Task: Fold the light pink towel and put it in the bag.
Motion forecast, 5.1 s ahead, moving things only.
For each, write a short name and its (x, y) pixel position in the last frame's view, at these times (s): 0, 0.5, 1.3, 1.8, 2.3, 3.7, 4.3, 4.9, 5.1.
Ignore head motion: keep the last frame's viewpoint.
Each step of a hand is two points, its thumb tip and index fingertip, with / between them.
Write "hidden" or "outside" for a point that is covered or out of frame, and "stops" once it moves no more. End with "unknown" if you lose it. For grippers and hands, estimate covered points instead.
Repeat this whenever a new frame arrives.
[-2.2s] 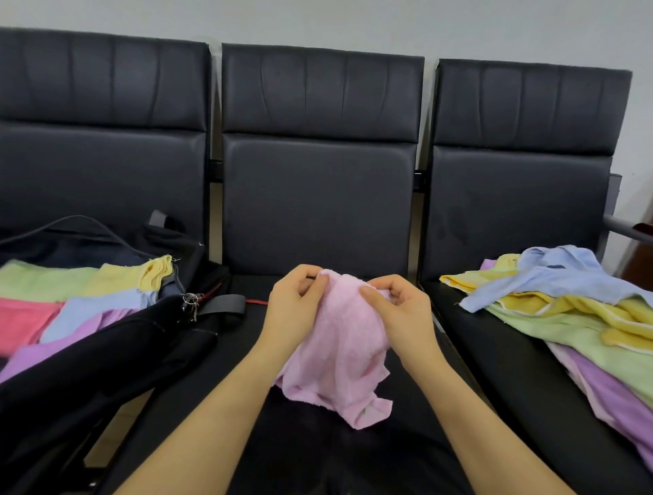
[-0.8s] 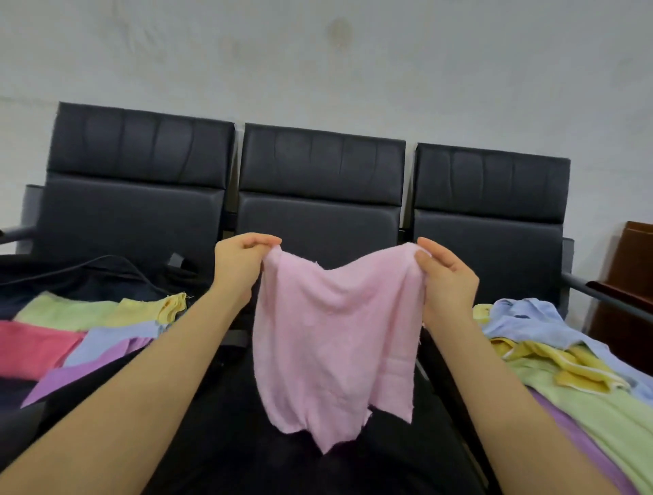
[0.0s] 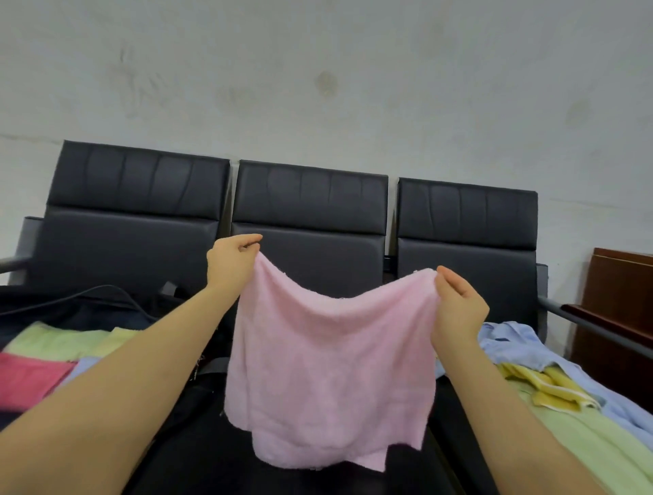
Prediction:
light pink towel: (332, 373) (341, 363) (337, 339) (330, 347) (330, 339) (316, 406) (312, 398) (313, 413) (315, 428)
left hand: (250, 244)/(257, 234) (263, 248)/(263, 232) (251, 225)/(254, 212) (247, 233)/(243, 241) (227, 221)/(229, 228) (233, 361)/(233, 367) (242, 355)/(239, 355) (274, 417)/(273, 387) (276, 435)/(275, 405)
right hand: (438, 280)/(441, 265) (442, 282)/(451, 261) (449, 252)/(459, 231) (446, 259)/(442, 262) (456, 248)/(450, 244) (409, 370)/(403, 369) (382, 349)/(380, 350) (349, 409)/(352, 384) (354, 423)/(355, 398)

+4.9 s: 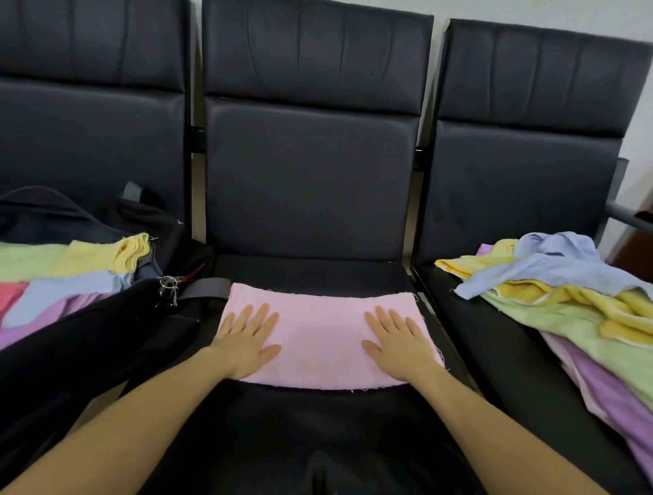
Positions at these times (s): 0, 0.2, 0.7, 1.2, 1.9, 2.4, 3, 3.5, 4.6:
light pink towel: (323, 340) (326, 358) (323, 366) (310, 364) (330, 375) (327, 371) (315, 345) (315, 344) (321, 340)
left hand: (277, 345)/(275, 311) (280, 366)/(278, 331) (242, 351)/(239, 321) (239, 332)/(232, 305) (319, 318)/(321, 294) (310, 364)/(312, 338) (298, 347)/(294, 314) (297, 387)/(296, 372) (279, 332)/(275, 305)
right hand: (366, 336)/(369, 308) (373, 353)/(373, 324) (343, 349)/(340, 340) (314, 371)/(311, 341) (376, 346)/(372, 332) (344, 349)/(337, 327) (327, 345)/(336, 313) (316, 393)/(323, 377) (361, 349)/(364, 350)

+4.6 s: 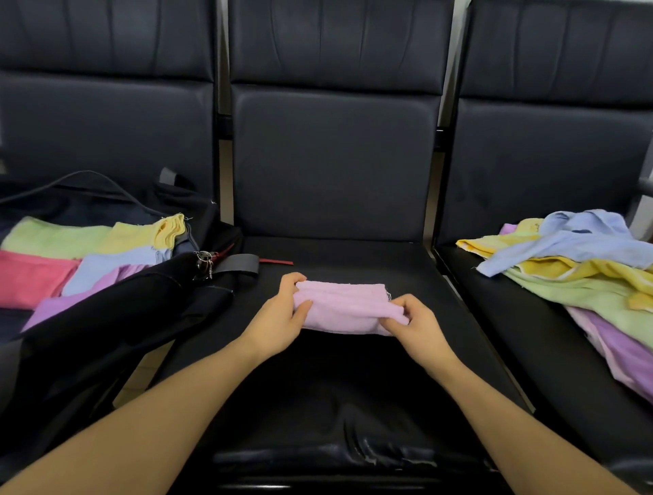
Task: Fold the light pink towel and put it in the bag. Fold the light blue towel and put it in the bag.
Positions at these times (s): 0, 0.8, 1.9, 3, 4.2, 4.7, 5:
light pink towel: (347, 308) (338, 316) (112, 243) outside outside hidden hidden
left hand: (307, 300)/(303, 276) (307, 293)/(305, 277) (116, 218)/(126, 222) outside (148, 223)/(157, 213) (434, 270)/(438, 256) (558, 297)/(555, 289)
right hand: (385, 317)/(388, 318) (368, 306)/(382, 288) (209, 214)/(209, 201) (4, 302)/(19, 289) (188, 233)/(197, 224) (472, 270)/(472, 275) (608, 314)/(608, 309)

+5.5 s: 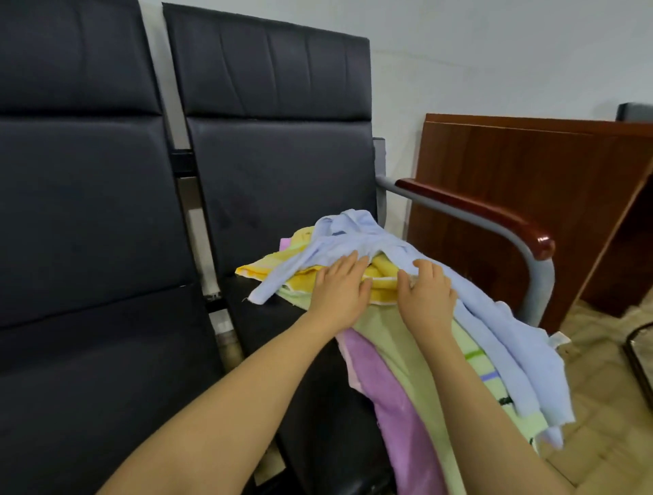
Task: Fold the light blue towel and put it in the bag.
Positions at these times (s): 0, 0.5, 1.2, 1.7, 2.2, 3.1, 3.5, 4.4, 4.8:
light blue towel: (362, 248) (365, 255) (381, 262) (346, 298) (351, 301) (204, 353) (160, 409) (177, 424) (170, 429)
left hand: (369, 275)/(366, 252) (362, 262)/(365, 268) (370, 241)/(375, 260) (284, 296)/(276, 319) (294, 289)/(294, 305) outside outside outside/(13, 453) outside
right hand: (403, 273)/(416, 264) (398, 259)/(395, 266) (386, 244)/(381, 246) (350, 282)/(349, 278) (378, 290)/(376, 296) (103, 301)/(100, 300) (35, 375)/(28, 365) (90, 381)/(79, 388) (84, 384)/(71, 392)

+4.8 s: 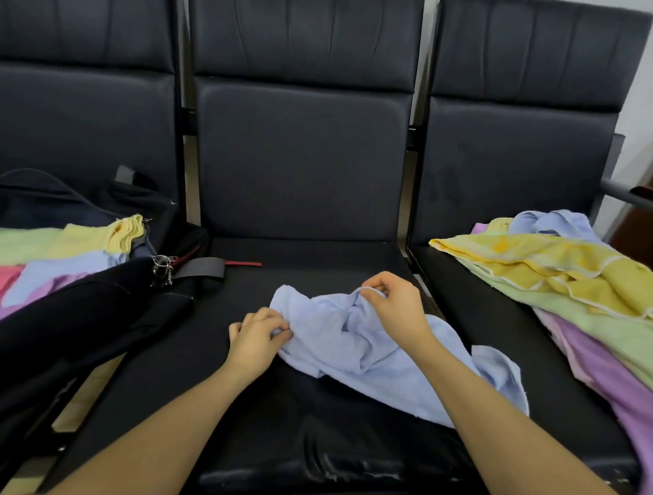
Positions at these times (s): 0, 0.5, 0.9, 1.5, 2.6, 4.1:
light blue towel: (367, 349) (336, 329) (335, 324) (325, 336) (331, 338) (326, 278)
left hand: (287, 327)/(292, 330) (255, 244)/(259, 248) (266, 226)/(277, 216) (310, 243)/(319, 222) (278, 247)/(279, 234) (181, 84)/(194, 66)
right hand: (368, 289)/(363, 291) (380, 241)/(378, 235) (398, 242)/(401, 219) (323, 265)/(328, 263) (358, 286)/(350, 253) (497, 91)/(481, 86)

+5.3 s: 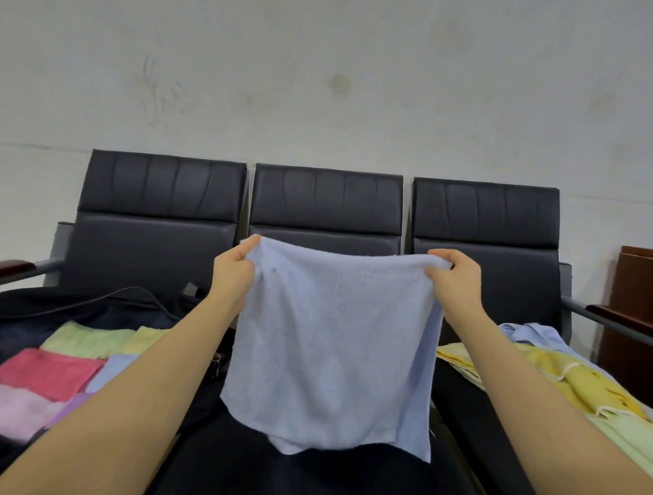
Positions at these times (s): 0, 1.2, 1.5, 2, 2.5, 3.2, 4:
light blue towel: (337, 349) (348, 342) (346, 345) (349, 365) (348, 380) (346, 312) (346, 419)
left hand: (247, 273)/(257, 238) (251, 230)/(245, 214) (252, 227)/(258, 229) (249, 234)/(252, 235) (252, 265)/(256, 266) (273, 238)/(275, 239) (261, 359)/(264, 364)
right hand: (433, 266)/(429, 250) (455, 240)/(457, 223) (459, 247)/(454, 242) (469, 257)/(464, 254) (465, 290)/(461, 285) (428, 251)/(427, 247) (428, 362)/(424, 363)

